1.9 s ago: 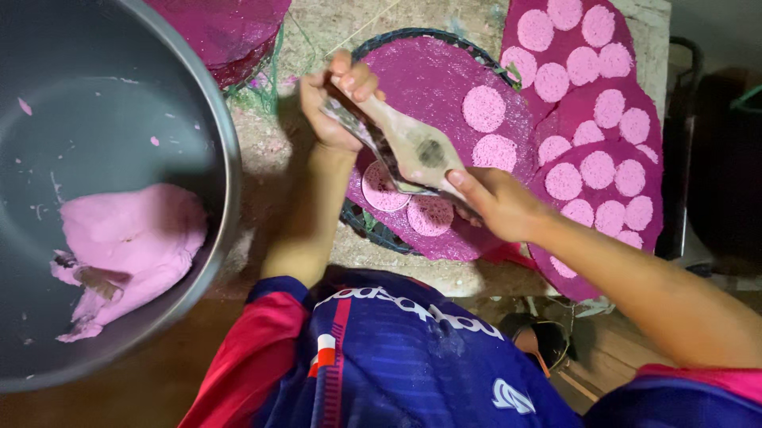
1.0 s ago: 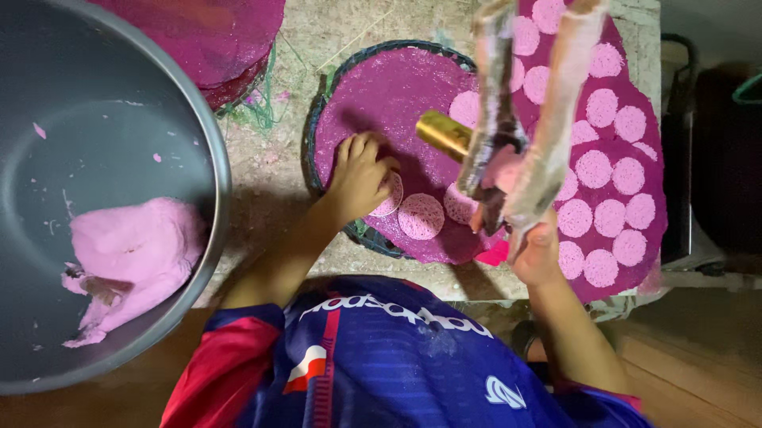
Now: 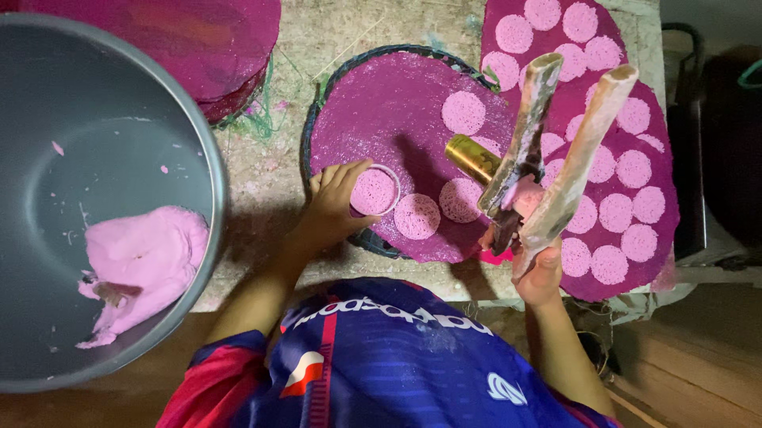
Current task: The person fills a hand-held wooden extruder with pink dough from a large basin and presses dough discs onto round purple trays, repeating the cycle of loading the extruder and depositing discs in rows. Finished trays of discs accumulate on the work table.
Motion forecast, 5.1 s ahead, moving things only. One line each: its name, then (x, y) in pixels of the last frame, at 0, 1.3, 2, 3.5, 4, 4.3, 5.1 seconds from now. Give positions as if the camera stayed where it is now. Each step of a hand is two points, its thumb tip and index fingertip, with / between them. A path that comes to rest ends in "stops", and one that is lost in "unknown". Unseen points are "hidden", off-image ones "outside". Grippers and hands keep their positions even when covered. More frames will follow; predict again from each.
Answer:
wooden dough extruder with brass barrel: (529, 194) (430, 153) (429, 142) (559, 173) (445, 214) (371, 363) outside
small white ring mold: (374, 190) (422, 175) (422, 175) (425, 172) (335, 126) stops
left hand: (380, 223)/(370, 159) (332, 67)/(356, 92) (348, 60)/(362, 82) (438, 194)/(418, 134) (396, 221)/(398, 155) (439, 353)/(443, 343) outside/(32, 349)
right hand: (556, 259)/(510, 217) (466, 171)/(474, 197) (459, 161)/(471, 168) (576, 220)/(529, 206) (460, 267)/(468, 242) (434, 380)/(429, 313) (15, 198)/outside

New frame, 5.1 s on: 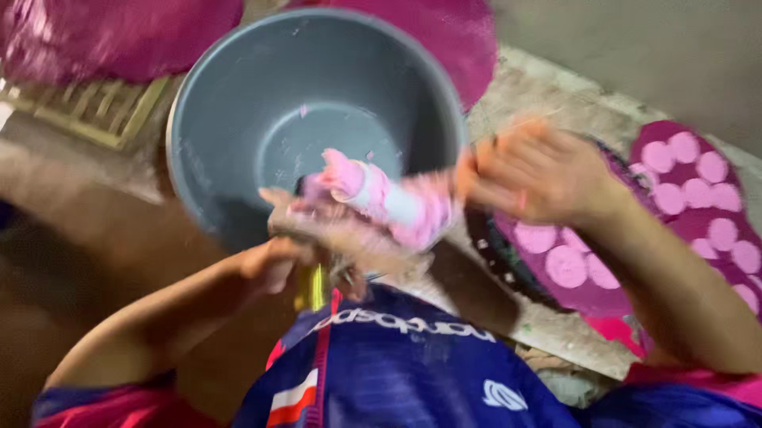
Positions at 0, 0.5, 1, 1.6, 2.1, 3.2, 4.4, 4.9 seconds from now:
wooden dough extruder with brass barrel: (339, 226) (188, 158) (200, 155) (262, 192) (247, 181) (271, 174) (211, 138) (209, 130)
wooden-handled dough knife: hidden hidden hidden (367, 207) (319, 197) (303, 194) (307, 151) (304, 154)
left hand: (327, 261)/(343, 261) (223, 158)/(197, 127) (222, 152)/(189, 120) (279, 209)/(254, 147) (269, 192)/(257, 153) (279, 193)/(270, 137) (243, 157)/(210, 114) (244, 147)/(205, 107)
right hand: (478, 157)/(470, 158) (330, 222)/(327, 218) (381, 252)/(378, 246) (404, 210)/(381, 197) (391, 227)/(374, 211) (344, 218)/(339, 197) (374, 190)/(360, 156) (333, 191)/(322, 166)

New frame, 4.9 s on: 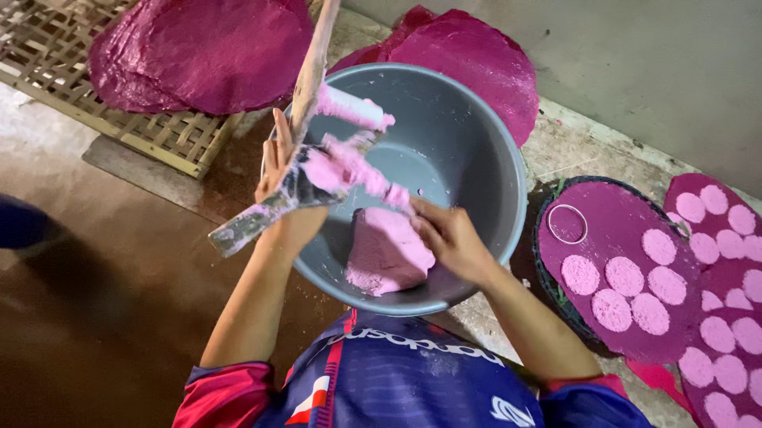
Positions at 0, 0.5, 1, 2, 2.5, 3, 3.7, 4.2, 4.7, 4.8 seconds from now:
wooden dough extruder with brass barrel: (310, 164) (307, 161) (259, 163) (372, 263) (532, 283) outside outside (669, 324) (660, 288) (650, 279)
small white ring mold: (568, 225) (568, 225) (568, 225) (568, 225) (568, 225) (568, 225) (583, 285) stops
wooden-handled dough knife: (387, 190) (443, 178) (369, 247) hidden hidden (398, 284) stops
round purple tray with dark rim: (614, 266) (614, 266) (614, 266) (614, 266) (614, 266) (615, 276) (638, 272) stops
left hand: (336, 180)/(309, 144) (313, 197)/(315, 180) (262, 200)/(273, 167) (388, 293)/(399, 269) (505, 293)/(514, 250) (544, 229)/(542, 222) (570, 310)/(580, 254) (623, 233)/(625, 236) (587, 210)/(598, 214) (568, 200)/(586, 207)
right hand: (412, 226)/(401, 201) (460, 207)/(450, 181) (401, 260)/(383, 241) (409, 287)/(411, 234) (567, 389)/(520, 327) outside (749, 423)/(733, 369) (729, 380)/(655, 365) (713, 315)/(675, 353) (697, 303)/(669, 343)

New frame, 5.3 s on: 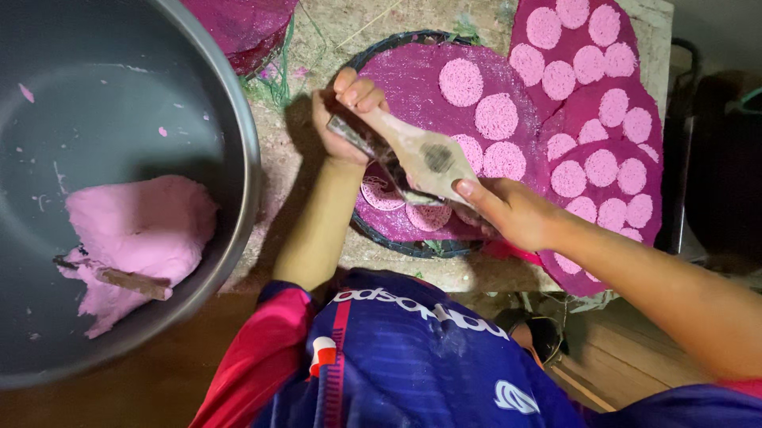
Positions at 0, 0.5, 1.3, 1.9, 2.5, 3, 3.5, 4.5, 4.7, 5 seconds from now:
wooden dough extruder with brass barrel: (421, 164) (400, 164) (419, 143) (574, 160) (581, 170) (491, 155) (428, 116) (442, 106) (434, 103) (430, 99)
small white ring mold: (383, 188) (383, 188) (383, 188) (393, 185) (417, 138) (419, 144) stops
left hand: (313, 91)/(336, 93) (300, 79)/(317, 90) (316, 50)/(348, 47) (389, 208)/(390, 125) (409, 169)/(412, 89) (392, 75)/(446, 59) (314, 35)/(348, 59) (351, 36)/(370, 56) (345, 26)/(365, 47) (332, 14)/(371, 32)
right hand: (462, 185)/(470, 218) (440, 185)/(438, 215) (457, 177)/(439, 174) (610, 218)/(543, 175) (613, 231)/(550, 189) (529, 188)/(493, 211) (465, 132)/(471, 160) (477, 121)/(484, 144) (470, 117)/(473, 136) (463, 121)/(468, 130)

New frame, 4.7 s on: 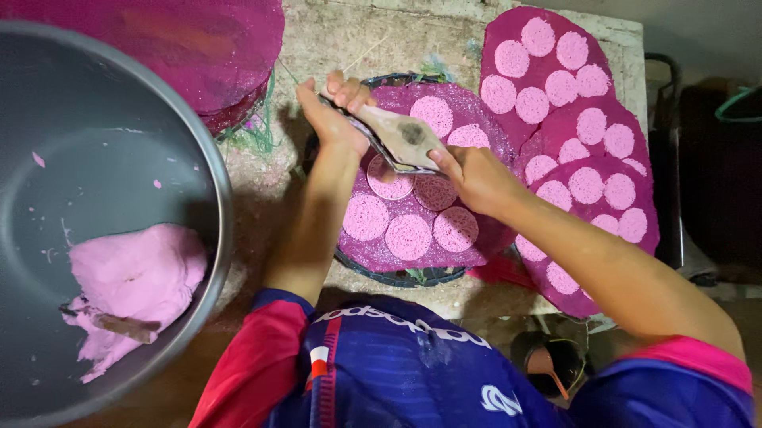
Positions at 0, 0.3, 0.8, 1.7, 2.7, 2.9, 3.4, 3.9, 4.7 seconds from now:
wooden dough extruder with brass barrel: (401, 139) (395, 136) (510, 157) (410, 301) outside outside outside outside outside
small white ring mold: (391, 177) (391, 177) (392, 176) (380, 108) stops
wooden-handled dough knife: (112, 322) (112, 322) (112, 322) (112, 322) (112, 322) (112, 322) (59, 255) outside outside
left hand: (313, 77)/(333, 94) (297, 70)/(333, 82) (398, 203)/(382, 138) (453, 321)/(467, 288) outside/(53, 381) outside outside outside outside
right hand: (433, 150)/(443, 166) (428, 154)/(439, 160) (539, 211)/(499, 189) (456, 343)/(476, 295) (35, 270)/(15, 289) outside (107, 248)/(102, 238) outside outside

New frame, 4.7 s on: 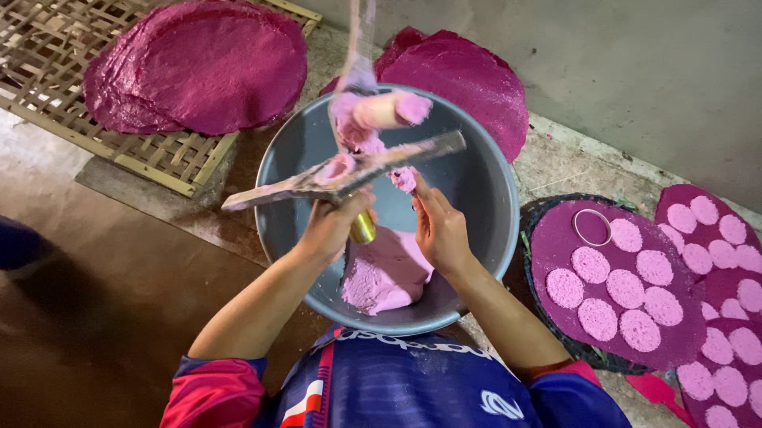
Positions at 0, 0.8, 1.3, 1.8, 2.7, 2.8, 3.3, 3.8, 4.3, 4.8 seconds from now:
wooden dough extruder with brass barrel: (345, 166) (329, 190) (325, 175) (343, 215) (300, 171) (305, 170) (312, 178) (319, 180) (335, 218) (314, 204)
wooden-handled dough knife: (399, 175) (431, 171) (406, 163) (395, 175) (377, 196) (372, 213) (371, 227) (384, 220) (384, 239) (379, 229)
left hand: (370, 200)/(367, 189) (354, 204)/(350, 149) (341, 188)/(306, 127) (361, 224)/(356, 188) (321, 183)/(304, 160) (318, 180)/(305, 163) (326, 188)/(300, 141) (322, 174)/(305, 146) (345, 229)/(342, 189) (331, 219)/(317, 192)
right hand: (417, 203)/(416, 172) (462, 192)/(443, 190) (431, 194)/(428, 164) (395, 239)/(390, 219) (407, 225)/(397, 198) (400, 242)/(392, 215) (399, 255)/(388, 227) (415, 245)/(402, 224) (412, 259)/(410, 250) (424, 259)/(413, 246)

